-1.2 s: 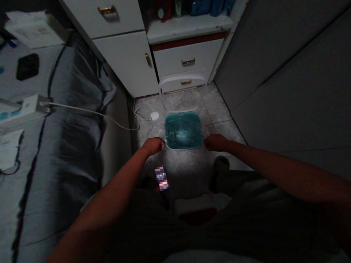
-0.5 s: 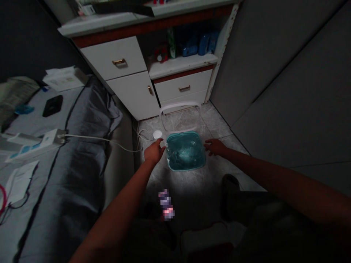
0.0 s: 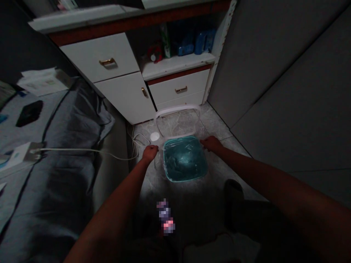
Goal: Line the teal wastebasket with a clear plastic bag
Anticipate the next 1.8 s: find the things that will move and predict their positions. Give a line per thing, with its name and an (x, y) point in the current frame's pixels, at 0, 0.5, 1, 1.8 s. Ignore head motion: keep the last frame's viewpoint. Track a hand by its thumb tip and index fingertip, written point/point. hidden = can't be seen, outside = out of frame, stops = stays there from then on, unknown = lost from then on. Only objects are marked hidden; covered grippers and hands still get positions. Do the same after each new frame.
left hand: (157, 147)/(158, 151) (166, 147)/(163, 147) (165, 142)/(162, 144) (161, 134)/(161, 139)
right hand: (200, 141)/(203, 147) (199, 138)/(198, 139) (199, 137)/(199, 139) (200, 136)/(200, 137)

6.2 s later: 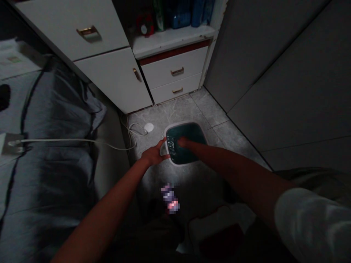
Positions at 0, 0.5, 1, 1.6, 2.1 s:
clear plastic bag: hidden (186, 147) (191, 149) (194, 153) (194, 153)
left hand: (169, 156)/(164, 139) (172, 157)/(165, 141) (172, 158)/(170, 162) (180, 145)/(135, 85) (170, 139)/(158, 111)

